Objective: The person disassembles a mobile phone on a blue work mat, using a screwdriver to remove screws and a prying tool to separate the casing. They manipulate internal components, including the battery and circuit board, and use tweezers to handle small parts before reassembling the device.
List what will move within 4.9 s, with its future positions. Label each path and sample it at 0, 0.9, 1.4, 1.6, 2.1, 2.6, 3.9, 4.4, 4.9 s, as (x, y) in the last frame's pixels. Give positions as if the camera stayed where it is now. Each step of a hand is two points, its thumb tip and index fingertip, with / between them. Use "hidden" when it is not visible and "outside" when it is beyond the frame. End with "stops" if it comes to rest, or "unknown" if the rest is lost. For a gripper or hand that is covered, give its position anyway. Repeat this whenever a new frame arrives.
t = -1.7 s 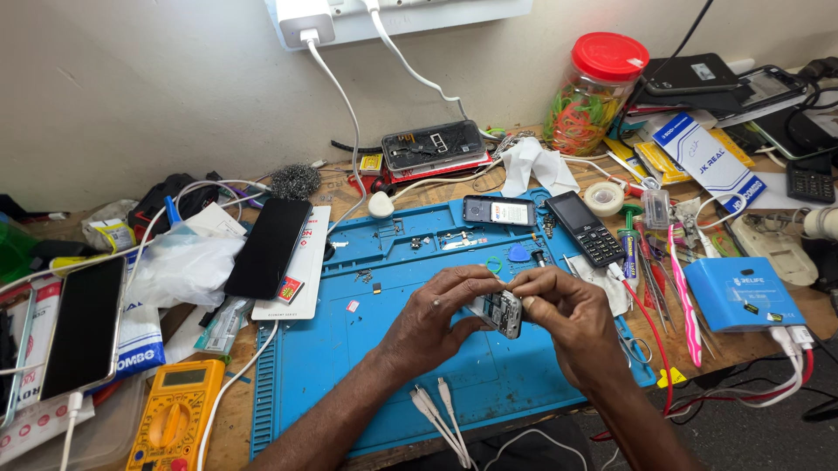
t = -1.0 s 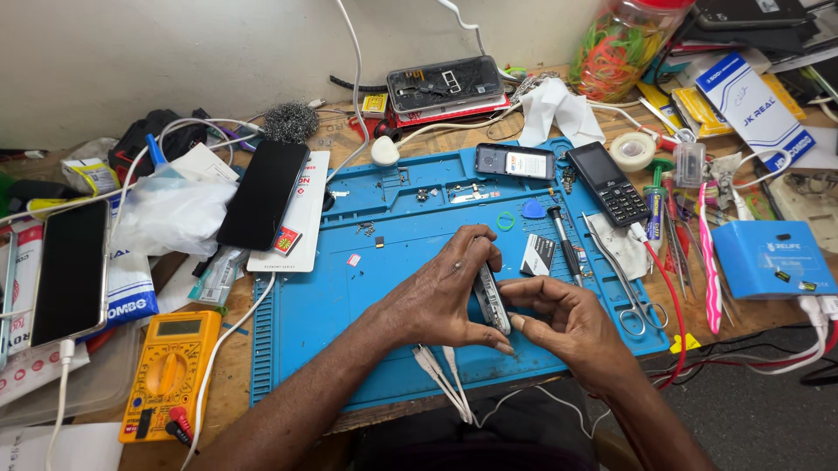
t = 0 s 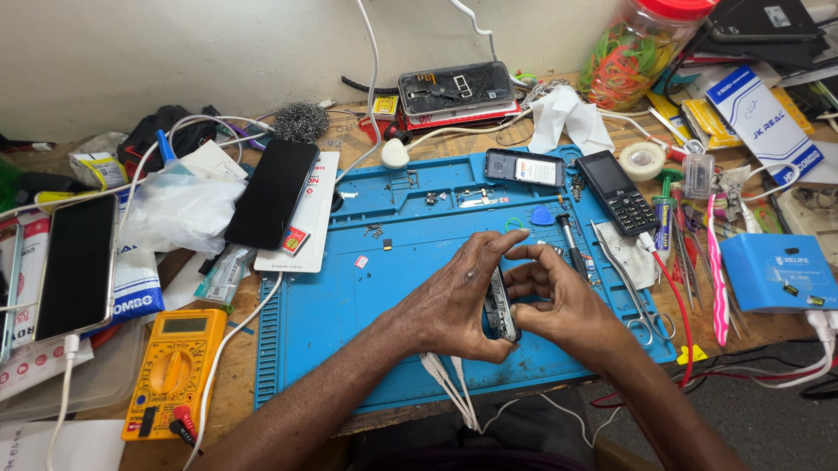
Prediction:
grey feature phone body: (499, 306) (500, 305) (500, 308) (500, 308) (497, 307) (497, 309) (498, 289) stops
phone front casing with keypad: (508, 306) (510, 304) (510, 308) (510, 307) (507, 307) (507, 309) (509, 289) stops
blue plastic prying pick: (542, 216) (542, 216) (542, 216) (542, 216) (542, 216) (542, 216) (535, 247) (519, 266) hidden
left hand: (503, 348)/(527, 234) (500, 347)/(517, 217) (498, 348)/(519, 221) (498, 348)/(520, 219) (494, 349)/(520, 221) (495, 351)/(520, 220) (501, 335)/(506, 214) stops
right hand: (514, 316)/(508, 261) (508, 261)/(499, 235) (512, 293)/(499, 249) (512, 290)/(498, 247) (508, 280)/(497, 249) (507, 275)/(496, 244) (531, 261)/(535, 248) (516, 264)/(516, 258) (512, 259)/(512, 239)

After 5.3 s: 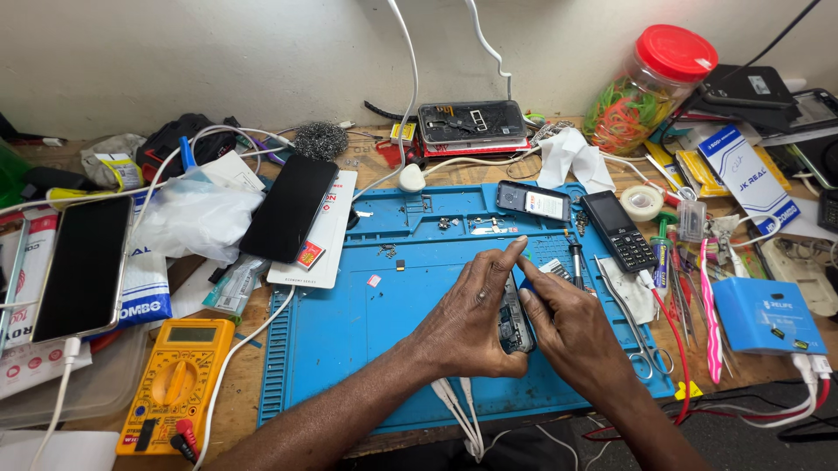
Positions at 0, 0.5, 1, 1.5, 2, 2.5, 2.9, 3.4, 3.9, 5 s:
grey feature phone body: (515, 318) (511, 319) (509, 320) (510, 314) (515, 309) (512, 293) (514, 292) (486, 290) (488, 290) (492, 282)
phone front casing with keypad: (525, 321) (521, 322) (518, 322) (519, 315) (529, 309) (510, 302) (496, 297) (479, 292) (481, 291) (487, 284)
blue plastic prying pick: hidden hidden (517, 272) (548, 253) (538, 292) (532, 300) (526, 307) (518, 316) (524, 294) hidden
left hand: (514, 358)/(519, 239) (514, 358)/(516, 237) (514, 358)/(514, 234) (516, 355)/(508, 230) (516, 350)/(518, 234) (482, 278)/(475, 203) (493, 273)/(491, 226) (497, 275)/(490, 240) (501, 310)/(489, 242) (525, 308)/(489, 246)
right hand: (521, 294)/(520, 259) (520, 281)/(516, 253) (517, 286)/(514, 256) (533, 255)/(525, 232) (548, 301)/(537, 283) (528, 305)/(515, 287) (526, 305)/(516, 286) (509, 329)/(504, 281) (521, 304)/(522, 276) (512, 301)/(520, 286)

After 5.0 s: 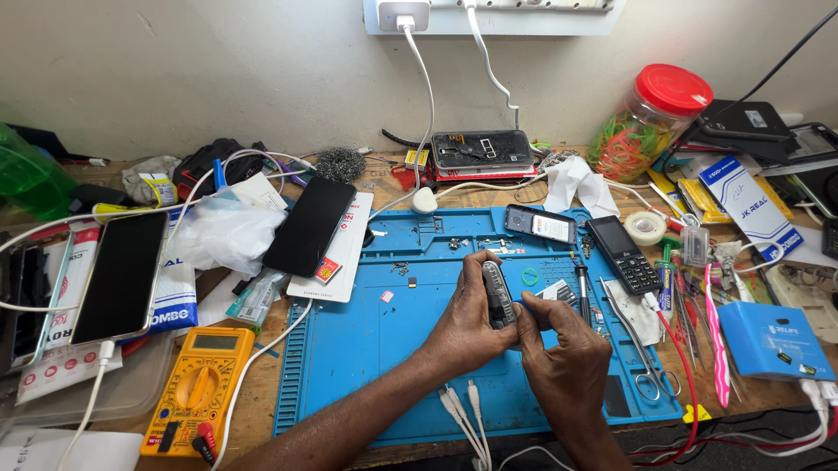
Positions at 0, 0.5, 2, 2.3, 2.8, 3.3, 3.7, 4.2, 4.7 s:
grey feature phone body: (498, 294) (497, 293) (501, 293) (499, 289) (502, 296) (507, 288) (509, 290) (518, 306) (523, 303)
phone front casing with keypad: (492, 296) (491, 294) (509, 300) (506, 290) (510, 297) (519, 297) (525, 295) (540, 301) (554, 297)
blue plastic prying pick: hidden (523, 307) (539, 299) hidden hidden hidden hidden hidden hidden
left hand: (529, 319)/(494, 259) (521, 325)/(494, 258) (514, 306)/(491, 232) (509, 298)/(489, 237) (514, 309)/(502, 242) (518, 316)/(517, 240) (518, 323)/(523, 247) (519, 339)/(540, 266) (512, 334)/(537, 259)
right hand: (516, 313)/(524, 298) (522, 311)/(530, 300) (542, 310)/(543, 288) (510, 327)/(514, 281) (512, 335)/(514, 283) (533, 293)/(532, 263) (533, 294)/(530, 268) (546, 318)/(546, 280) (569, 312)/(556, 272)

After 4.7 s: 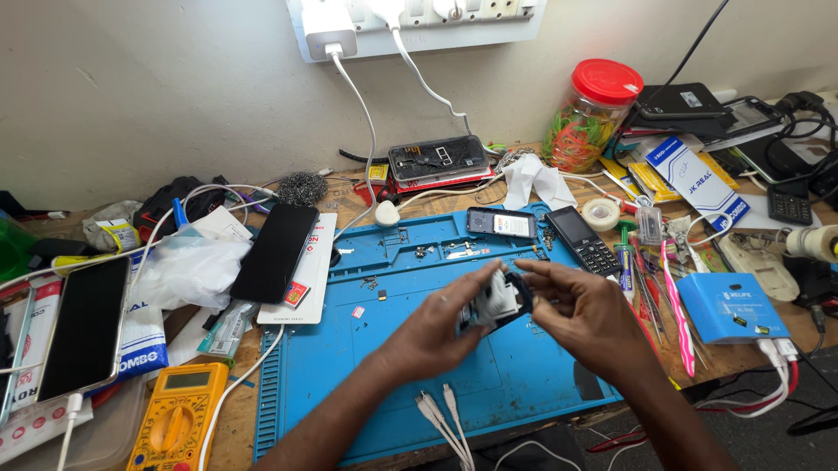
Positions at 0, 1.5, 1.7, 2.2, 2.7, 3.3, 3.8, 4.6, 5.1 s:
grey feature phone body: (490, 302) (443, 286) (443, 288) (435, 278) (451, 263) (453, 260) (450, 259) (455, 261) (433, 252)
phone front casing with keypad: (520, 293) (474, 301) stops
left hand: (484, 334)/(498, 258) (393, 251)/(453, 239) (393, 250)/(455, 241) (388, 246)/(444, 240) (445, 267)/(451, 249) (451, 276)/(457, 261) (451, 276)/(454, 259) (452, 279)/(453, 259) (445, 270)/(437, 247)
right hand: (537, 306)/(522, 268) (454, 337)/(446, 307) (455, 331)/(451, 303) (475, 268)/(474, 263) (471, 288)/(463, 282) (478, 284)/(467, 278) (480, 291)/(468, 272) (476, 297)/(468, 276) (474, 286)/(472, 263)

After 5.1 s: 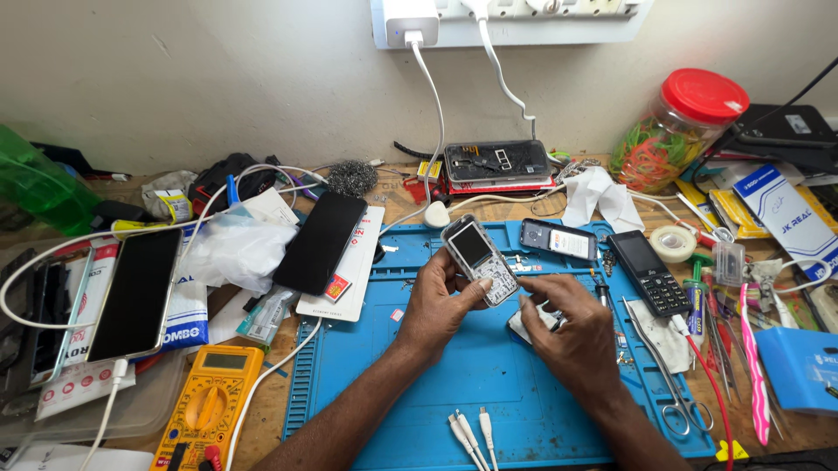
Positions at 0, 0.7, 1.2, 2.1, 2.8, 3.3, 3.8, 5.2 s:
grey feature phone body: (479, 260) (481, 261) (484, 265) (483, 264) (490, 271) stops
left hand: (491, 282)/(484, 255) (493, 278)/(485, 252) (498, 280)/(486, 259) (487, 275)/(489, 258) (487, 275)/(496, 271) (489, 277)/(498, 271) (492, 279)/(498, 272) (499, 292)/(492, 260)
right hand: (521, 302)/(521, 278) (511, 310)/(505, 287) (514, 315)/(503, 289) (519, 309)/(511, 291) (527, 321)/(505, 302) (528, 327)/(506, 306) (518, 325)/(504, 309) (600, 347)/(622, 349)

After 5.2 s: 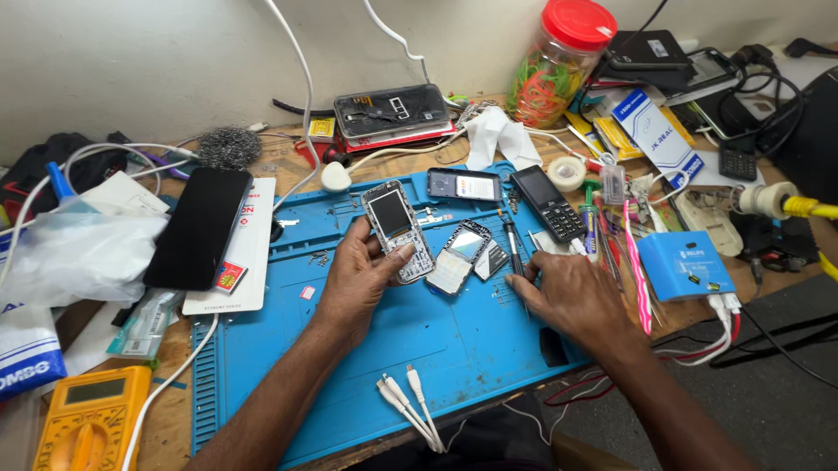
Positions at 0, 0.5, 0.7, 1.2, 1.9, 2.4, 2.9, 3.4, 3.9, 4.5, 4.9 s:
slim metal tweezers: hidden hidden hidden hidden (501, 234) (493, 241) (494, 228) (490, 229) (487, 238) (508, 268) (506, 262)
right hand: (514, 283)/(533, 281) (593, 288)/(591, 280) (633, 263)/(631, 250) (623, 279)/(648, 297) (480, 249)/(495, 227) (462, 256)/(478, 235) (468, 243)/(481, 224) (467, 242)/(479, 227) (452, 255)/(468, 239) (503, 302)/(518, 250) (415, 290)/(432, 264)

